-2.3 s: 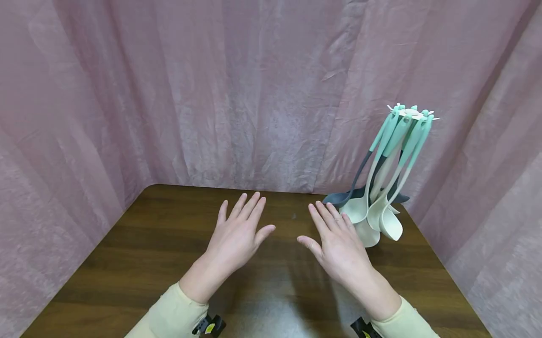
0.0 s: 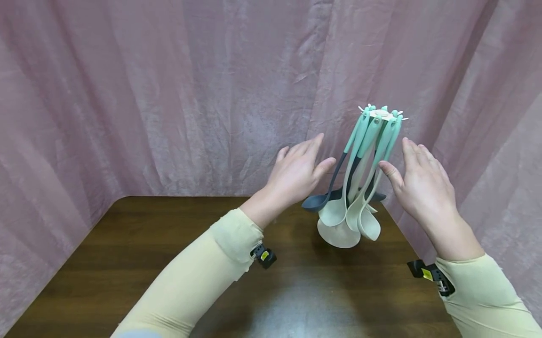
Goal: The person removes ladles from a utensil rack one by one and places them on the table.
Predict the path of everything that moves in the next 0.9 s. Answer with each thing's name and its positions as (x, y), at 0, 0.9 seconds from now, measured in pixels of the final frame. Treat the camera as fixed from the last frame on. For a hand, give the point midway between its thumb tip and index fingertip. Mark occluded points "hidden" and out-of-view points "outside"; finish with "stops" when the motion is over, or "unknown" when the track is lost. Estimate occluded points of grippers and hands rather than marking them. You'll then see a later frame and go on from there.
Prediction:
left hand: (325, 146) (355, 123)
right hand: (391, 150) (396, 124)

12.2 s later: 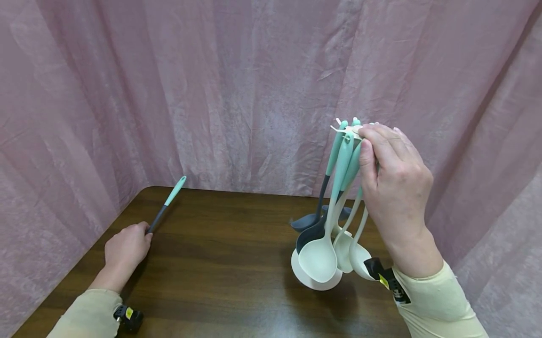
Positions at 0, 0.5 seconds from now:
dark gray ladle with mint handle: (157, 220) (145, 222)
left hand: (148, 232) (134, 235)

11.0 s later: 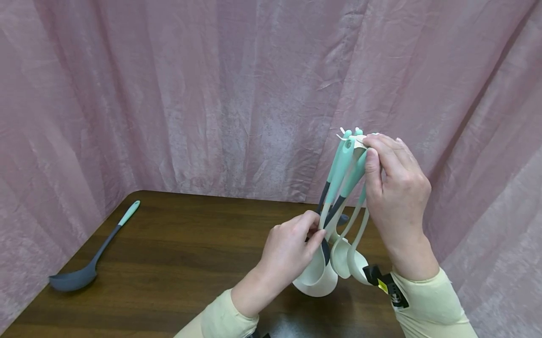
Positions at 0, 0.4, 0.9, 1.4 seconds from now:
white ladle with mint handle: (324, 211) (311, 211) (292, 211) (268, 210)
left hand: (320, 229) (307, 228) (287, 227) (263, 225)

